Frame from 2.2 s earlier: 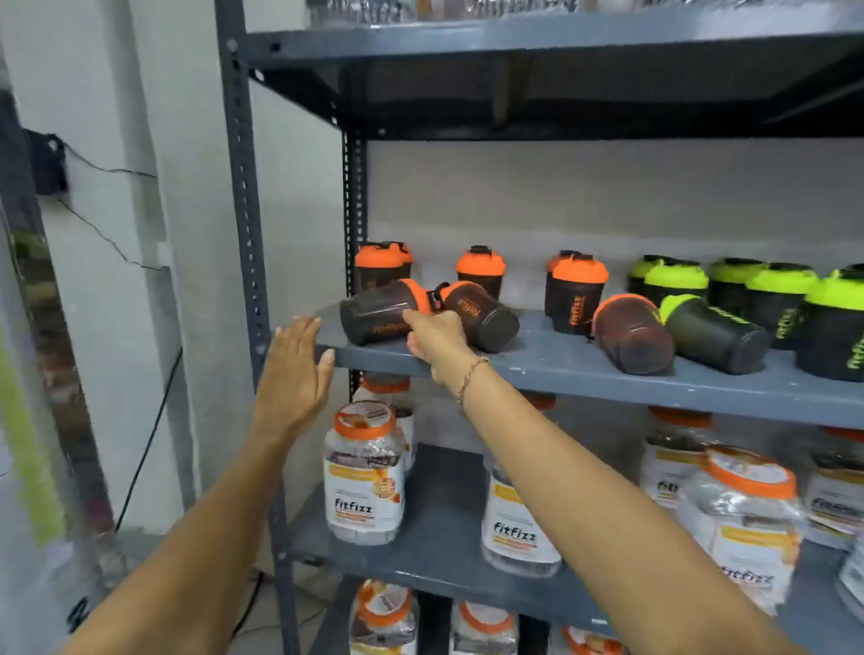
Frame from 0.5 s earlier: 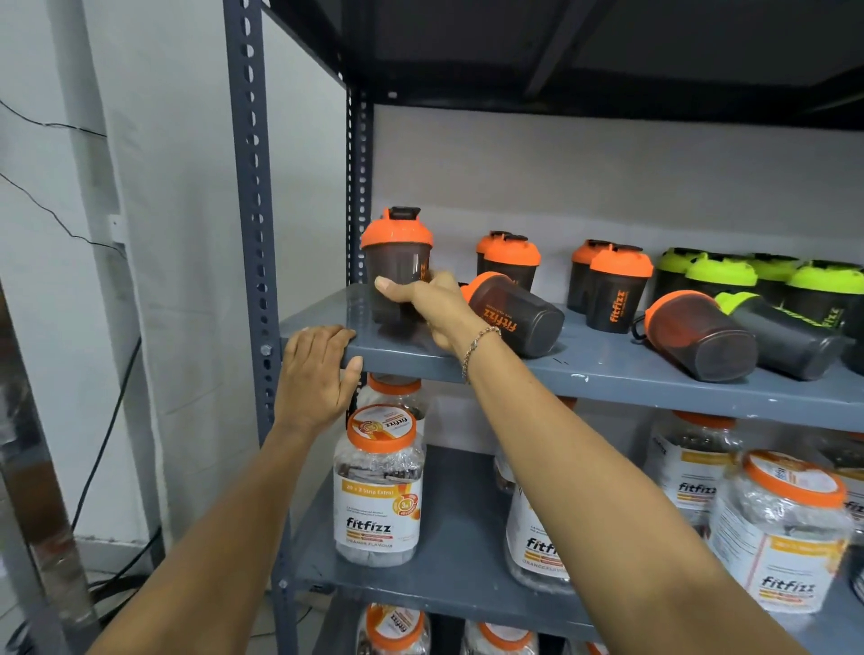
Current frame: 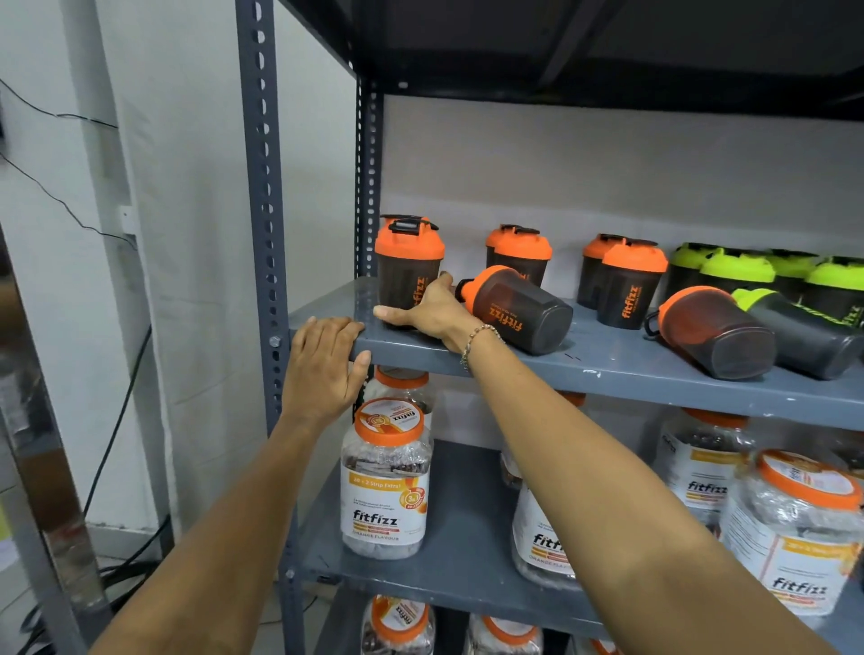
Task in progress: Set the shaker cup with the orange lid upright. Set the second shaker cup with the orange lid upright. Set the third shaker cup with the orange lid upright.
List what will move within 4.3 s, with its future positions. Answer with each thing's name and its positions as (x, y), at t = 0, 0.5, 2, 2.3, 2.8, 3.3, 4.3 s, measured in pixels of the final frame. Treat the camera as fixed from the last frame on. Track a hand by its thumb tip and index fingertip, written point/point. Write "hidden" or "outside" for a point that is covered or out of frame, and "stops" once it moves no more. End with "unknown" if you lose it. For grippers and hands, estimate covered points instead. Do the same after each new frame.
dark shaker cup with orange lid: (517, 309) (517, 309) (534, 287) stops
dark shaker cup with orange lid: (715, 331) (715, 331) (715, 331) (715, 331) (715, 331) (715, 331) (679, 330)
left hand: (361, 348)/(353, 327) (362, 348)/(354, 327) (442, 355)/(434, 340) (443, 354)/(435, 339) (443, 354)/(435, 341) (460, 358)/(446, 340) (599, 376)/(582, 359)
right hand: (375, 312)/(427, 283) (377, 320)/(419, 283) (518, 317)/(531, 295) (520, 319)/(531, 295) (518, 314)/(526, 294) (580, 308)/(580, 297) (697, 299)/(690, 338)

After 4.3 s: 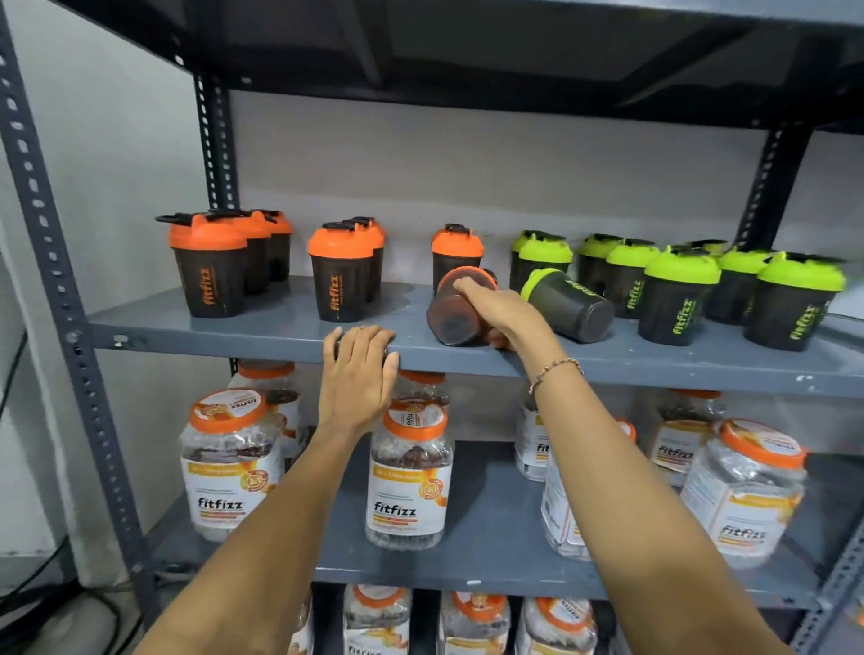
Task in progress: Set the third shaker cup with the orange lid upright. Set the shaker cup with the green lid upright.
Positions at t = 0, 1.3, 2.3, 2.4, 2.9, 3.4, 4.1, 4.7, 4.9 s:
dark shaker cup with orange lid: (462, 307) (457, 305) (450, 273) (455, 270) (460, 281) stops
dark shaker cup with green lid: (567, 304) (567, 304) (567, 304) (567, 304) (567, 304) (567, 304) (567, 304) (562, 307) (564, 283)
left hand: (387, 351)/(383, 337) (389, 353)/(385, 337) (389, 354)/(385, 337) (390, 353)/(384, 337) (392, 353)/(384, 336) (390, 353)/(384, 336) (472, 358)/(467, 345) (492, 359)/(479, 346) (491, 359)/(478, 346)
right hand: (455, 278)/(474, 314) (438, 297)/(501, 267) (439, 282)/(443, 283) (428, 284)/(453, 281) (424, 298)/(479, 278) (433, 325)/(472, 290) (598, 264)/(611, 296) (563, 298)/(580, 308) (569, 287)/(564, 299)

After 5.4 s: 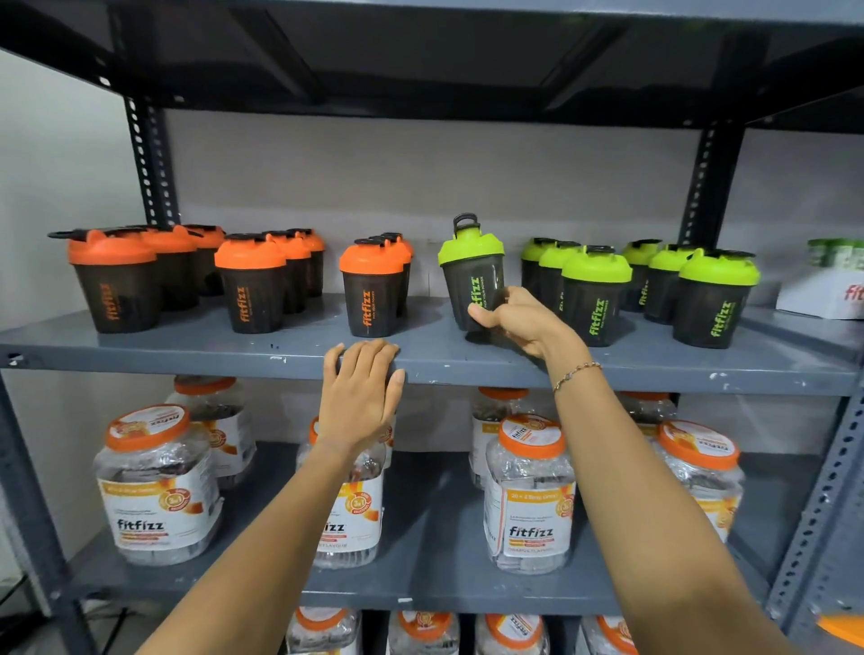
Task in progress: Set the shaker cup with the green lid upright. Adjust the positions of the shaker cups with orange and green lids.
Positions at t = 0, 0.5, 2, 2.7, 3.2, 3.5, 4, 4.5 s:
left hand: (396, 367)/(390, 354) (398, 367)/(391, 354) (392, 321)/(349, 297) (352, 314)/(330, 290) (129, 312)/(45, 290) (148, 322)/(84, 298) (155, 321)/(103, 307) (155, 318)/(101, 307)
right hand: (463, 314)/(476, 305) (469, 318)/(513, 304) (463, 328)/(500, 299) (469, 345)/(505, 321) (264, 313)/(291, 295) (237, 320)/(295, 297) (228, 325)/(276, 302) (224, 327)/(273, 302)

